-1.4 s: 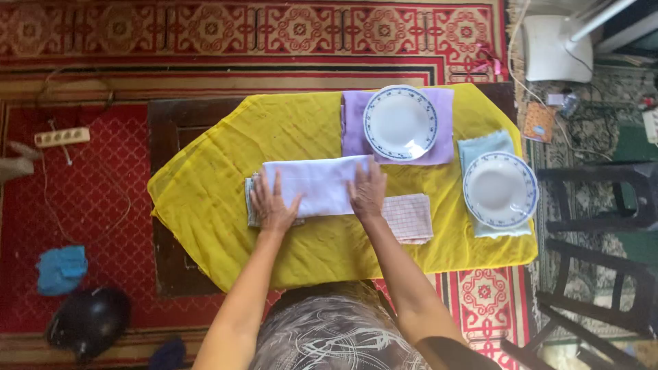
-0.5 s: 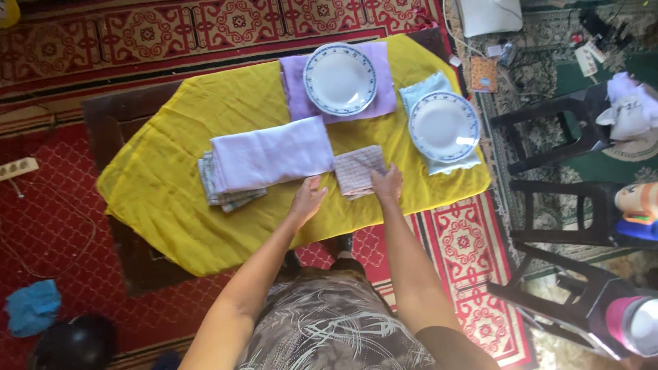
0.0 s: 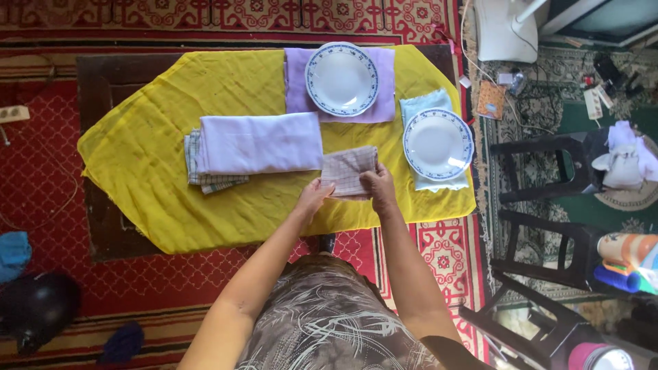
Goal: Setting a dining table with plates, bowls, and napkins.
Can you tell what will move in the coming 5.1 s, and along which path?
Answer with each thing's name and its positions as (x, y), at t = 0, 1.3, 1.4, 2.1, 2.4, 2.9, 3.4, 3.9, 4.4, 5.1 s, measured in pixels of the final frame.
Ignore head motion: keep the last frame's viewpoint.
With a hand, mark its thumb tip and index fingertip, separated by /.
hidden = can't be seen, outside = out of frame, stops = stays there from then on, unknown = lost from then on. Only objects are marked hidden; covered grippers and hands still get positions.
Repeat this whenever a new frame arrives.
folded white napkin: (261, 143) (253, 141) (255, 140) (258, 139) (258, 138) (263, 132) (312, 187) (320, 193) (322, 200) (331, 191)
pink checked napkin: (350, 172) (165, 171) stops
left hand: (334, 185)/(333, 179) (198, 154)/(186, 155) (204, 152)/(190, 152) (210, 150)/(204, 154) (213, 154)/(205, 155) (203, 142)/(201, 139) (266, 196)/(253, 189) (276, 204)/(271, 199) (278, 214)/(269, 213) (300, 210)/(287, 189)
right hand: (363, 173)/(364, 163) (301, 151)/(317, 149) (301, 150)/(318, 150) (309, 142)/(311, 145) (297, 141)/(299, 138) (307, 142)/(314, 127) (360, 199)/(366, 192) (366, 199)/(370, 186) (370, 201)/(373, 195) (350, 202)/(363, 181)

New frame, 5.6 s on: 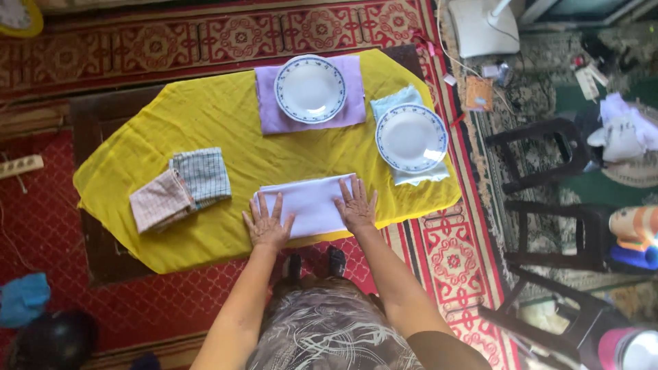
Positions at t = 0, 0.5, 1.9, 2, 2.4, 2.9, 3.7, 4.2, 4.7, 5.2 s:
white plate with blue rim: (643, 353) (643, 353) (643, 353) (643, 353) (643, 353) (643, 353) (643, 353) (621, 331) (617, 332) (631, 339)
left hand: (293, 217)/(279, 194) (294, 207)/(278, 183) (500, 312)/(505, 307) (511, 320)/(515, 316) (550, 321)/(548, 318) (617, 303)/(622, 302) (633, 299)/(632, 291) (602, 310)/(601, 290) (607, 313)/(604, 301) (616, 313)/(609, 303)
right hand: (334, 199)/(341, 179) (355, 208)/(369, 194) outside outside outside outside (625, 360)/(620, 360) (629, 353)/(642, 360) (616, 349)/(625, 358) (640, 360)/(638, 360)

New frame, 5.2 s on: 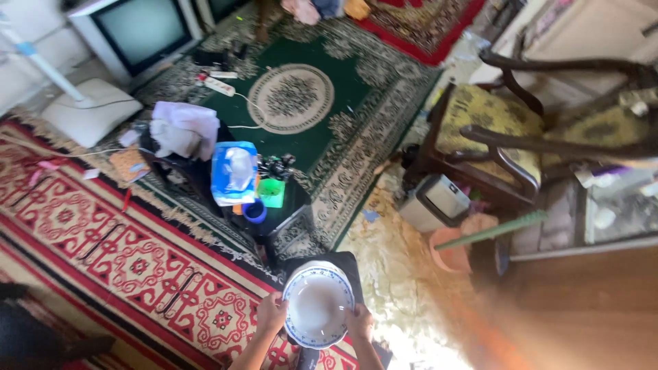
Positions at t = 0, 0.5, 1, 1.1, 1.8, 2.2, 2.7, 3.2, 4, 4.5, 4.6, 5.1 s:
white plate with blue rim: (318, 306) (254, 323) outside outside outside outside outside outside outside outside stops
left hand: (287, 300)/(282, 294) (219, 338)/(220, 331) outside outside outside outside outside outside outside outside outside outside
right hand: (345, 309)/(350, 307) (293, 299)/(300, 297) (159, 346)/(170, 336) outside/(124, 360) outside outside outside outside outside outside outside outside

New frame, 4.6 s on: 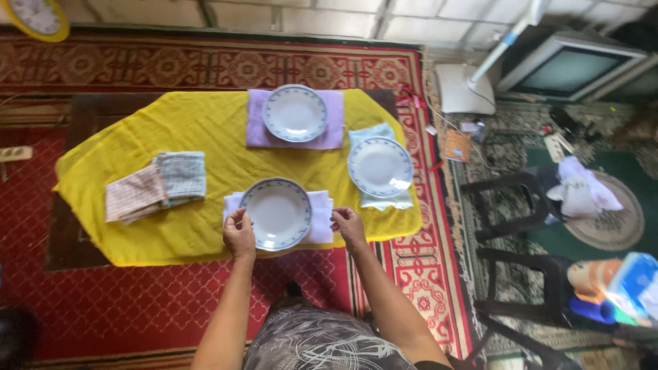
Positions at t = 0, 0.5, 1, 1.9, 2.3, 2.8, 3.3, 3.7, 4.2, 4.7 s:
loose pale lavender cloth: (588, 182) (588, 182) (588, 182) (588, 182) (588, 182) (588, 182) (588, 182) (557, 163) (574, 153) (594, 143)
left hand: (246, 214)/(244, 210) (360, 208)/(358, 203) (458, 235)/(458, 231) (536, 178)/(537, 176) (570, 152)/(568, 152) (581, 138)/(580, 136) (582, 138)/(578, 137) (555, 157)/(550, 154) (561, 152)/(555, 153) (598, 130)/(589, 135)
right hand: (333, 213)/(333, 212) (426, 230)/(424, 229) (517, 266)/(513, 265) (578, 217)/(573, 216) (601, 202)/(595, 202) (615, 186)/(612, 187) (601, 171)/(595, 175) (564, 172)/(561, 181) (612, 165)/(606, 161) (631, 150)/(620, 144)

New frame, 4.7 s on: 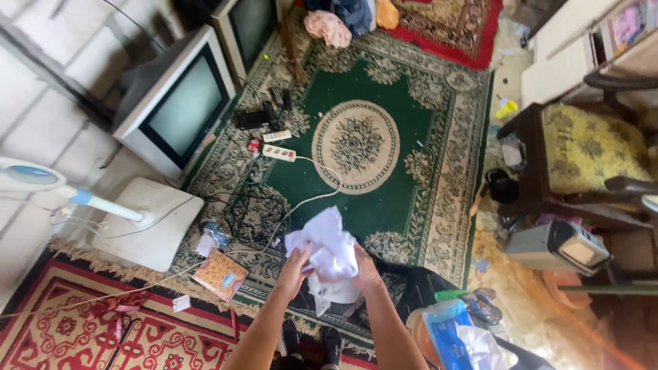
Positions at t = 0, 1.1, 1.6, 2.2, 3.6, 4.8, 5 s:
loose pale lavender cloth: (324, 245) outside outside outside hidden hidden hidden
left hand: (307, 248)/(310, 243) outside outside outside outside unknown
right hand: (356, 245)/(341, 235) (285, 349)/(272, 346) outside outside unknown

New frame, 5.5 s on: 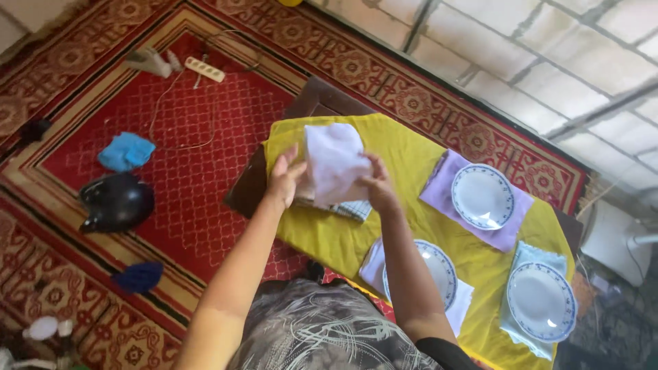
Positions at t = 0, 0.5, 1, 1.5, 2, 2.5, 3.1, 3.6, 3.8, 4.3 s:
loose pale lavender cloth: (335, 162) (337, 157) (331, 134) (328, 132) (340, 110) (352, 79) (328, 144) (327, 150) stops
left hand: (303, 164)/(296, 145) (324, 188)/(312, 174) (316, 183)/(328, 157) (319, 137)/(321, 140) (310, 73)/(313, 63) (313, 48)/(321, 47) (281, 153)/(285, 151) (291, 138)/(291, 126) (298, 133)/(296, 121) (299, 119)/(297, 118)
right hand: (358, 180)/(362, 155) (358, 189)/(367, 180) (356, 156)/(354, 151) (332, 166)/(356, 157) (383, 136)/(384, 123) (401, 106)/(407, 93) (338, 192)/(338, 185) (362, 167)/(370, 168) (359, 154)/(370, 160) (357, 144)/(361, 150)

